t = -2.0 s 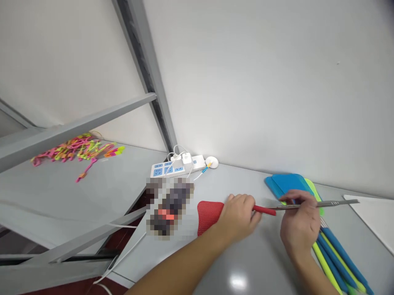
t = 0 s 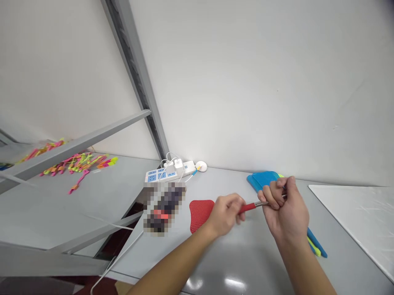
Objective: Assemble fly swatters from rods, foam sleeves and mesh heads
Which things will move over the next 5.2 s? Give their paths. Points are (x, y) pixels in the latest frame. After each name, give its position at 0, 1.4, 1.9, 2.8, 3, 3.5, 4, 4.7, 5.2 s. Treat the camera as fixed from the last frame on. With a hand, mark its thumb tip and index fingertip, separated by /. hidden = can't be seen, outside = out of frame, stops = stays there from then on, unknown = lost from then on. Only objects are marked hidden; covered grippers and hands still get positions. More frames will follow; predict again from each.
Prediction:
telescopic metal rod with red foam grip: (252, 206) (177, 237) (219, 231) (224, 234) (225, 244) (229, 265) (235, 281) outside outside
red mesh swatter head: (201, 215) (204, 219) (254, 190) (257, 193) (256, 198) (263, 204) (289, 231) outside hidden
left hand: (240, 196)/(246, 210) (179, 239)/(187, 248) (222, 233)/(221, 246) (229, 237)/(229, 249) (227, 242)/(234, 258) (228, 256)/(235, 285) (237, 284)/(250, 284) outside outside
right hand: (297, 176)/(281, 187) (200, 239)/(200, 206) (257, 191)/(254, 193) (260, 196)/(255, 202) (257, 202)/(257, 214) (258, 215)/(262, 232) (266, 256)/(262, 262) outside outside

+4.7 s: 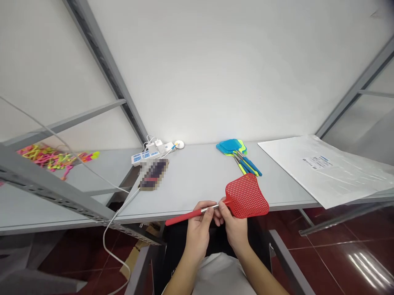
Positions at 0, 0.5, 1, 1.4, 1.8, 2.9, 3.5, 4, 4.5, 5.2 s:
telescopic metal rod with red foam grip: (201, 211) (178, 209) (219, 214) (219, 206) (221, 202) (221, 200) (231, 202) (219, 204) (243, 213) (226, 206)
red mesh swatter head: (247, 197) (290, 199) (352, 224) (368, 204) (357, 191) (374, 186) outside (347, 195) outside (393, 207)
left hand: (213, 207)/(216, 205) (156, 209)/(166, 205) (191, 211)/(201, 209) (162, 211)/(173, 208) (166, 211)/(179, 207) (161, 208)/(171, 205) (165, 204)/(178, 204) (158, 206)/(170, 208) (184, 209)/(198, 211) (155, 205)/(166, 207)
right hand: (219, 202)/(218, 212) (263, 194)/(259, 196) (231, 211)/(225, 210) (267, 196)/(259, 197) (249, 195)/(244, 192) (254, 192)/(249, 193) (242, 196)/(235, 199) (235, 196)/(228, 200) (218, 209)/(205, 213) (240, 205)/(238, 202)

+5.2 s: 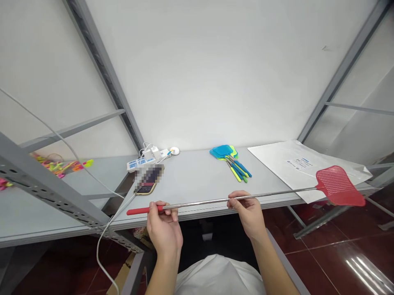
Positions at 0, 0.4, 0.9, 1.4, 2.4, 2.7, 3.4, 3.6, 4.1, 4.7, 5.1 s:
telescopic metal rod with red foam grip: (219, 201) (234, 213) (214, 202) (214, 210) (199, 208) (203, 202) (218, 152) (227, 152) (211, 160) (189, 163) (186, 159)
red mesh swatter head: (339, 186) (344, 218) (312, 191) (287, 201) (245, 192) (239, 177) (215, 137) (223, 140) (213, 145) (211, 157) (207, 156)
bunch of blue and green fly swatters: (231, 161) (231, 161) (231, 161) (231, 161) (231, 161) (231, 161) (229, 158) (227, 155) (215, 159) (199, 164) (196, 161)
left hand: (153, 203)/(164, 205) (184, 205)/(195, 207) (169, 203)/(181, 203) (197, 207)/(208, 210) (196, 206)/(205, 204) (174, 225)/(205, 202) (224, 161)/(227, 163) (234, 159)/(235, 162) (219, 159)/(212, 162) (204, 173)/(199, 165) (199, 168)/(196, 160)
right hand: (231, 199)/(229, 198) (210, 214)/(212, 211) (238, 198)/(234, 197) (215, 213)/(214, 211) (236, 196)/(222, 193) (231, 185)/(226, 192) (232, 165)/(238, 163) (236, 166)/(235, 164) (211, 179)/(208, 175) (208, 174)/(204, 167) (206, 171)/(207, 161)

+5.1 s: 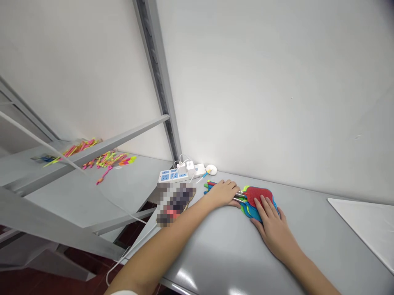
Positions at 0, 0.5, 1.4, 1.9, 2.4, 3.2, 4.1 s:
telescopic metal rod with red foam grip: (228, 190) (223, 183) (227, 183) (227, 183) (226, 183) (230, 187) (250, 207)
red mesh swatter head: (259, 196) (255, 190) (257, 191) (257, 191) (257, 191) (274, 195) (256, 199)
left hand: (242, 207)/(238, 192) (243, 200)/(239, 182) (243, 209)/(238, 215) (237, 197)/(238, 197) (231, 191)/(232, 182) (234, 190)/(237, 188) (240, 204)/(232, 194)
right hand: (253, 218)/(255, 201) (250, 219)/(247, 203) (255, 208)/(259, 218) (254, 208)/(252, 214) (253, 209)/(251, 216) (249, 216)/(245, 220) unknown

